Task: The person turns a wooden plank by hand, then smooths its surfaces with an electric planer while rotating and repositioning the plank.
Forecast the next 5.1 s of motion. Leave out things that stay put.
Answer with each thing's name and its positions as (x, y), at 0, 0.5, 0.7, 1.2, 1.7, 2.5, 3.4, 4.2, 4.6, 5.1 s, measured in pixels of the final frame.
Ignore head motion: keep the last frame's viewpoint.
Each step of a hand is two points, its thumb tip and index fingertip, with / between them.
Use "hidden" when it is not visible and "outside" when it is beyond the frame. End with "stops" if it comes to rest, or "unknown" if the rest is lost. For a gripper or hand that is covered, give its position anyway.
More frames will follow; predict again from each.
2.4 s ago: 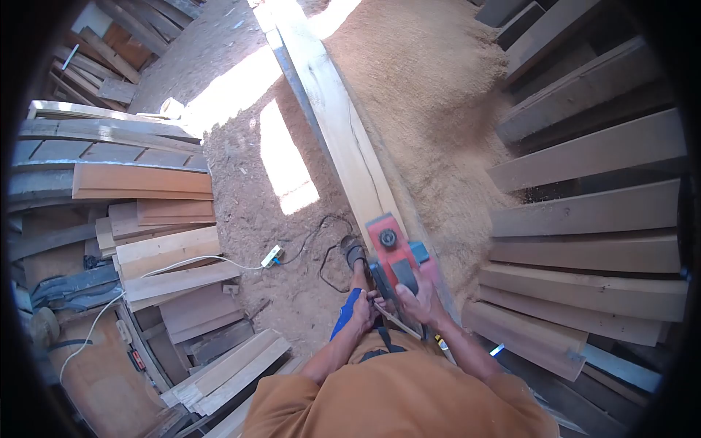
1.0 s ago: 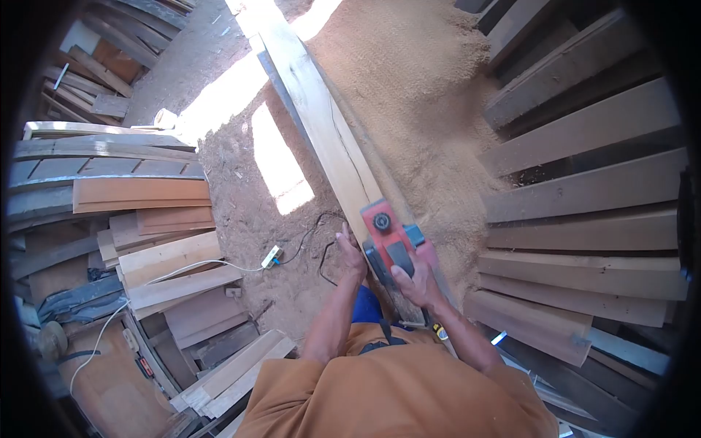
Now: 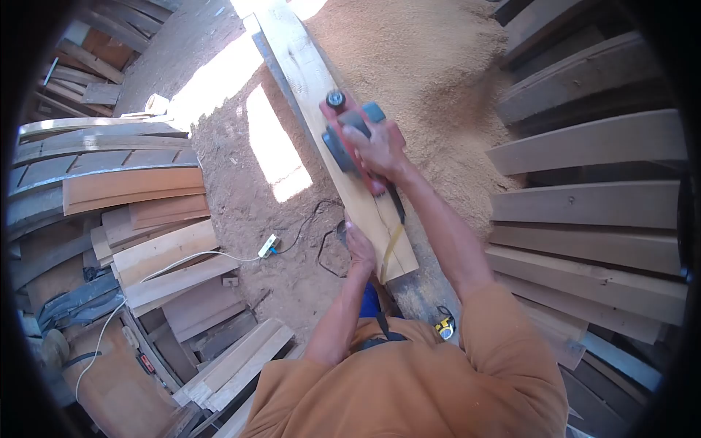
red and teal electric planer: (357, 138) (411, 253) (371, 168) (305, 50) (401, 227) (319, 76) (387, 265) (383, 200) (412, 266) (401, 194)
long pale wooden plank with a crack: (321, 112) (321, 112) (321, 112) (321, 112) (321, 112) (321, 112) (321, 112) (321, 112) (321, 112) (330, 125)
left hand: (345, 224)/(354, 215) (343, 221)/(362, 208) (346, 223)/(354, 220) (350, 229)/(356, 224) (348, 224)/(359, 211) (353, 228)/(357, 224) (324, 227)/(343, 217) (336, 221)/(348, 209) (347, 220)/(362, 217) (380, 255)/(369, 244)
right hand: (346, 130)/(352, 135) (411, 279)/(413, 265) (363, 173)/(369, 159) (290, 29)/(305, 49) (400, 249)/(407, 222) (306, 60)/(321, 82) (384, 288)/(390, 274) (383, 207)/(382, 195) (414, 294)/(418, 272) (404, 193)/(399, 187)

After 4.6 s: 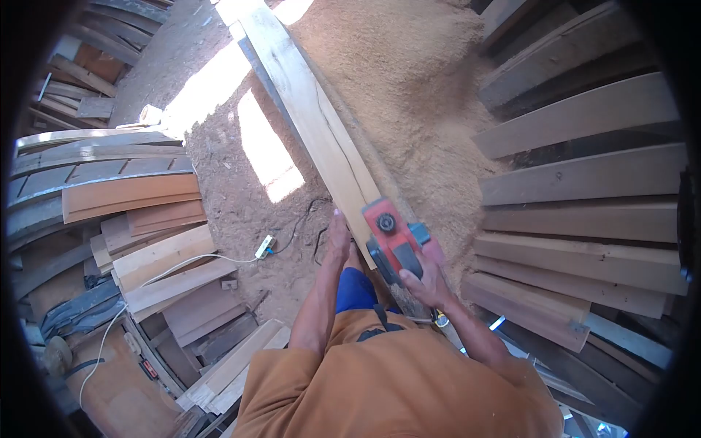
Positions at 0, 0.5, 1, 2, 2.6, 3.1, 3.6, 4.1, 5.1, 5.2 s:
red and teal electric planer: (399, 247) (377, 179) (442, 264) (411, 266) (413, 265) (412, 266) (410, 267) (401, 285) (420, 295) (420, 295)
long pale wooden plank with a crack: (315, 123) (312, 110) (307, 124) (284, 104) (283, 102) (284, 124) (282, 133) (279, 140) (285, 139) (287, 138)
left hand: (334, 210)/(350, 207) (369, 242)/(359, 233) (358, 255)/(358, 246) (317, 267)/(288, 258) (332, 262)/(304, 254) (340, 259)/(312, 252) (327, 258)/(308, 250) (326, 269)/(334, 252) (317, 198)/(292, 182) (312, 200)/(295, 183)
right hand: (401, 274)/(405, 254) (379, 171)/(377, 168) (438, 256)/(435, 245) (406, 271)/(411, 263) (406, 272)/(412, 267) (406, 274)/(410, 269) (407, 274)/(412, 264) (370, 268)/(387, 234) (360, 278)/(370, 260) (361, 280)/(372, 262)

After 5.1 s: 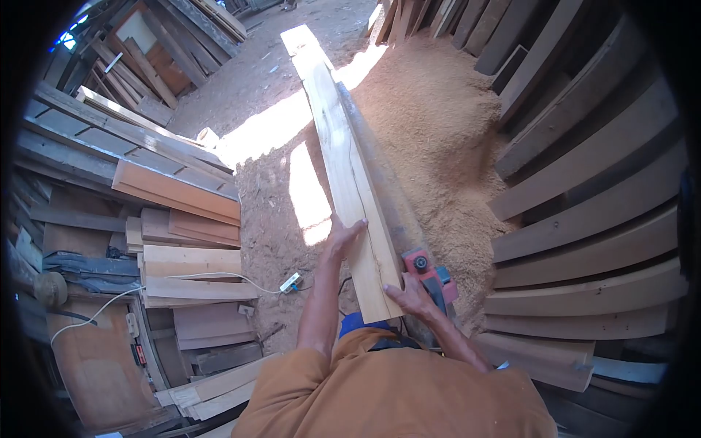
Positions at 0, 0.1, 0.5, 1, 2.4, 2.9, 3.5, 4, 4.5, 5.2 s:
long pale wooden plank with a crack: (346, 175) (348, 175) (353, 174) (346, 173) (346, 171) (343, 169) (298, 115) (309, 108) (349, 86) (357, 97)
left hand: (363, 222)/(345, 209) (358, 224)/(346, 212) (370, 281)/(386, 276) (349, 270)/(382, 256) (350, 280)/(382, 266) (330, 295)/(355, 267) (237, 252)/(249, 175) (247, 237)/(266, 169) (306, 214)/(336, 133) (335, 230)/(361, 149)
right hand: (386, 288)/(395, 280) (387, 288)/(396, 280) (392, 287)/(399, 274) (397, 292)/(395, 262) (388, 293)/(391, 277) (399, 282)/(388, 279) (401, 259)/(386, 224) (432, 308)/(443, 290) (426, 301)/(429, 287) (428, 304)/(430, 291)

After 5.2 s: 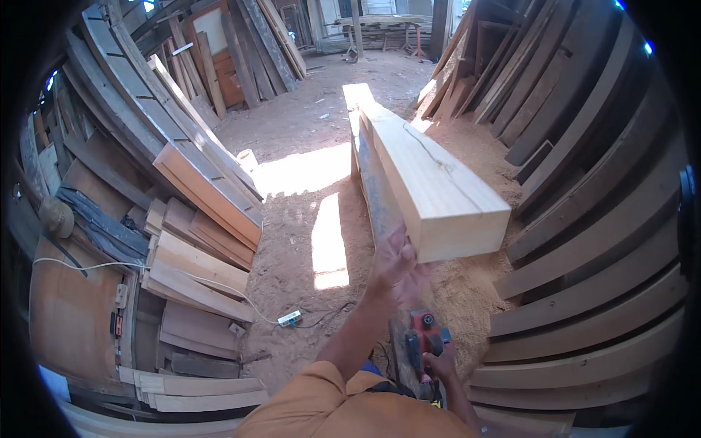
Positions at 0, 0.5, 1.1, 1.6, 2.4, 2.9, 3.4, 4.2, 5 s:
red and teal electric planer: (428, 342) (460, 340) (411, 359) (394, 254) (396, 245) (403, 321) (384, 189) (384, 170) (398, 230)
long pale wooden plank with a crack: (416, 166) (388, 235) (389, 196) stops
left hand: (408, 248)/(427, 204) (384, 318)/(393, 318) (368, 328)/(378, 334) (383, 386)/(388, 382) (344, 358)/(340, 359) (352, 365)/(343, 367) (385, 272)/(383, 274) (385, 264)/(377, 260) (303, 258)/(304, 258)
right hand: (427, 356)/(431, 346) (454, 350)/(461, 337) (409, 373)/(411, 368) (390, 256)/(398, 258) (392, 243)/(393, 251) (397, 335)/(402, 333) (380, 183)/(382, 194) (380, 164)/(382, 177) (393, 232)/(397, 238)

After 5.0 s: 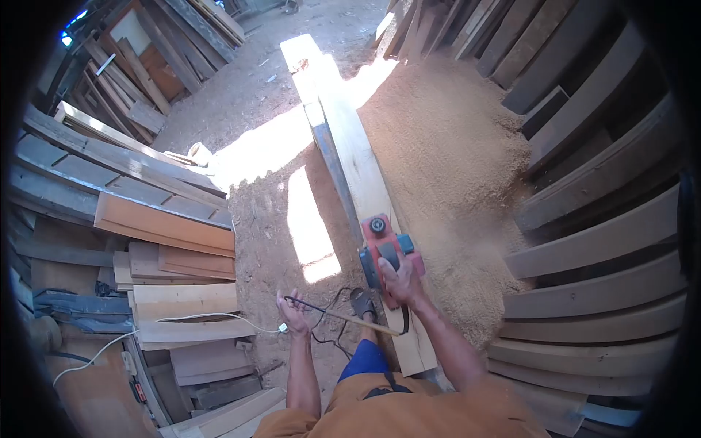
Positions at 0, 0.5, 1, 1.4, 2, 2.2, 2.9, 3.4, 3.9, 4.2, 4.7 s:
red and teal electric planer: (387, 256) (339, 115) (366, 197) (372, 236) (333, 113) (343, 129) (394, 241) (346, 111) (381, 225) (394, 277) (342, 116)
left hand: (277, 299)/(280, 291) (380, 264)/(366, 258) (365, 282)/(373, 276) (359, 300)/(372, 296) (374, 266)/(365, 265) (378, 278)/(366, 274) (368, 290)/(372, 282) (379, 283)/(374, 276) (353, 288)/(367, 282) (346, 310)/(362, 309) (378, 272)/(364, 269)
right hand: (381, 261)/(386, 259) (330, 95)/(337, 113) (362, 200)/(364, 203) (367, 248)/(373, 246) (321, 91)/(330, 108) (335, 112)/(342, 126) (390, 254)/(397, 246) (337, 92)/(344, 113) (377, 238)/(381, 231) (390, 292)/(394, 286) (331, 95)/(340, 114)

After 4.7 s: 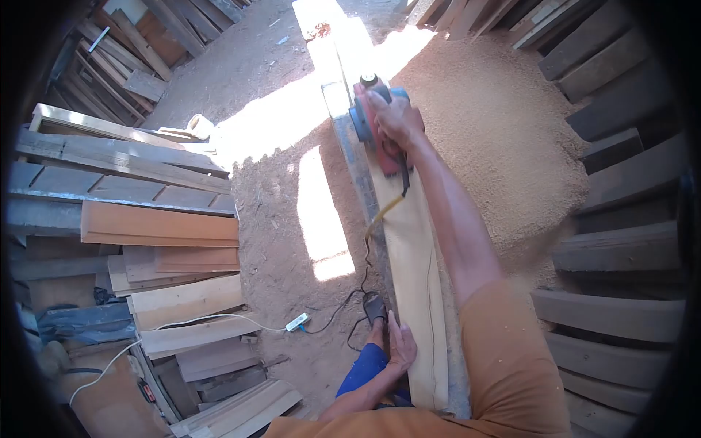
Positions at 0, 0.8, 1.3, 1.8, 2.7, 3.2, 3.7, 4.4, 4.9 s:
red and teal electric planer: (381, 123) (452, 344) (417, 161) (406, 129) (416, 174) (395, 113) (433, 345) (408, 181) (448, 363)
left hand: (405, 325)/(389, 312) (421, 373)/(420, 354) (409, 312)/(392, 293) (407, 314)/(393, 295) (405, 310)/(396, 295) (404, 315)/(392, 298) (359, 330)/(376, 327) (359, 331)/(364, 327) (377, 348)/(390, 349)
right hand: (368, 89)/(377, 116) (446, 367)/(448, 350) (409, 140)/(413, 146) (398, 103)/(401, 123) (410, 157)/(413, 162) (386, 82)/(391, 109) (428, 369)/(429, 352) (399, 163)/(404, 184) (442, 388)/(455, 356)

